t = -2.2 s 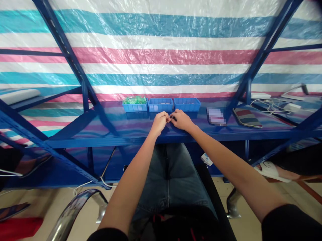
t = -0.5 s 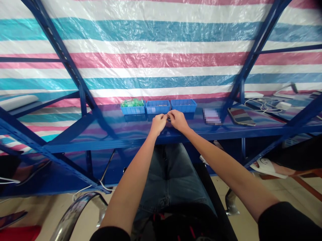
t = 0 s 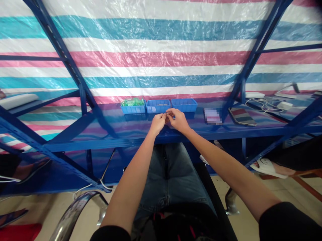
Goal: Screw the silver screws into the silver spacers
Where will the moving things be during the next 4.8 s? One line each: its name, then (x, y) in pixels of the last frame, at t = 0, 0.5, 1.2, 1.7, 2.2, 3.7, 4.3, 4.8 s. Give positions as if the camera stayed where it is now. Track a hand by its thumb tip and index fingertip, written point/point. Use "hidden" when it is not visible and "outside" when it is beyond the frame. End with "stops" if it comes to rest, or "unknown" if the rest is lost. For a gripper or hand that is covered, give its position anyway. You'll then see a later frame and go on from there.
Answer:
left hand: (167, 113)/(169, 118) (166, 118)/(165, 115) (165, 119)/(163, 114) (165, 115)/(165, 115) (166, 114)/(166, 115) (162, 117)/(162, 117) (160, 111)/(161, 114) (162, 111)/(163, 116)

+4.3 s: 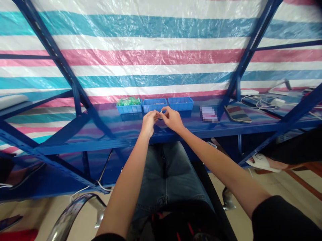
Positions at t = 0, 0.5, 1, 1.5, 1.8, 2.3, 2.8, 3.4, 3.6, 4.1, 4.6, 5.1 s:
left hand: (156, 111)/(157, 113) (159, 111)/(160, 116) (159, 110)/(161, 116) (160, 112)/(161, 115) (159, 110)/(162, 115) (160, 116)/(160, 113) (160, 118)/(161, 114) (162, 119)/(161, 118) (164, 120)/(161, 119) (157, 114)/(156, 112) (159, 112)/(159, 114) (158, 112)/(158, 113)
right hand: (161, 114)/(160, 112) (160, 116)/(158, 113) (162, 115)/(160, 113) (163, 115)/(160, 113) (164, 114)/(161, 112) (162, 116)/(160, 114) (162, 115)/(160, 114) (182, 96)/(189, 91) (180, 109)/(182, 104) (158, 117)/(157, 115) (160, 115)/(159, 114) (161, 116)/(159, 114)

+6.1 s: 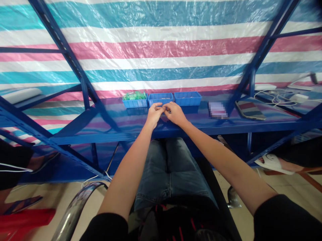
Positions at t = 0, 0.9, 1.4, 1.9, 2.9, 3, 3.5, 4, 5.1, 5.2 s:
silver spacer with screw: (165, 108) (165, 109) (164, 108) (193, 70) hidden hidden hidden hidden hidden hidden
left hand: (165, 108)/(162, 104) (164, 105)/(163, 113) (159, 101)/(164, 108) (166, 112)/(168, 109) (161, 106)/(161, 104) (162, 107)/(161, 103) (161, 106)/(163, 106) (161, 104)/(163, 105) (162, 109)/(164, 108) (161, 109)/(163, 108)
right hand: (165, 111)/(163, 110) (164, 110)/(164, 109) (167, 107)/(166, 107) (193, 73)/(191, 68) (163, 109)/(161, 107) (163, 109)/(162, 107) (163, 109)/(161, 108) (165, 106)/(163, 107) (166, 109)/(164, 110) (166, 110)/(164, 110)

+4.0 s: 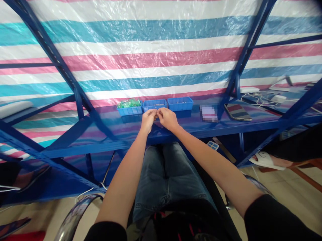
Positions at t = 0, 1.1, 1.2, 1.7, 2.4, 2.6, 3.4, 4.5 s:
left hand: (156, 111)/(158, 112) (156, 116)/(159, 115) (156, 116)/(158, 115) (156, 118)/(157, 113) (158, 116)/(154, 111) (157, 116)/(155, 111) (162, 118)/(163, 117) (164, 118)/(163, 119)
right hand: (159, 114)/(158, 115) (161, 116)/(159, 117) (160, 117)/(159, 117) (160, 118)/(159, 119) (159, 118)/(158, 117) (159, 118)/(158, 118) (171, 111)/(171, 111) (167, 119)/(166, 120)

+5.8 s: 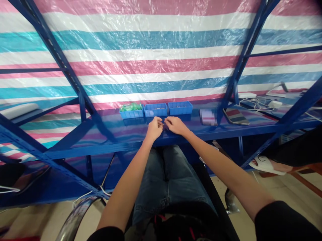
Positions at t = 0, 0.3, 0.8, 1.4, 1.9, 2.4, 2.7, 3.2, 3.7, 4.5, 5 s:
silver spacer with screw: (164, 123) (165, 120) (163, 121) (164, 117) (174, 113) hidden hidden hidden hidden hidden hidden
right hand: (167, 121)/(166, 124) (165, 122)/(166, 127) (165, 123)/(162, 122) (167, 119)/(165, 118) (175, 115)/(174, 114) (166, 118)/(166, 119) (163, 120)/(163, 122) (163, 122)/(162, 120) (165, 119)/(163, 117) (171, 123)/(169, 123) (166, 120)/(165, 120)

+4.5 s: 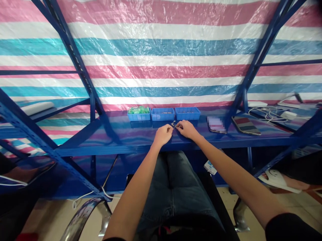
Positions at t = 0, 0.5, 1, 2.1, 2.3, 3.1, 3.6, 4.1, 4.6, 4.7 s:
silver spacer with screw: (175, 127) (172, 124) (173, 125) (203, 100) (207, 81) hidden hidden hidden hidden hidden
silver spacer with screw: hidden hidden hidden hidden hidden (174, 123) (171, 122) (172, 123) (178, 115) (187, 105)
left hand: (172, 128)/(174, 131) (172, 128)/(174, 125) (173, 128)/(175, 126) (172, 128)/(173, 127) (172, 128)/(173, 127) (168, 127)/(170, 124) (169, 122)/(168, 118) (171, 124)/(168, 114) (175, 129)/(176, 125) (177, 131)/(178, 128)
right hand: (178, 127)/(177, 127) (175, 124)/(173, 124) (173, 126)/(174, 124) (205, 101)/(203, 99) (207, 85)/(207, 85) (176, 125)/(174, 125) (173, 125)/(171, 123) (173, 126)/(171, 125) (180, 113)/(179, 113) (185, 104)/(185, 103)

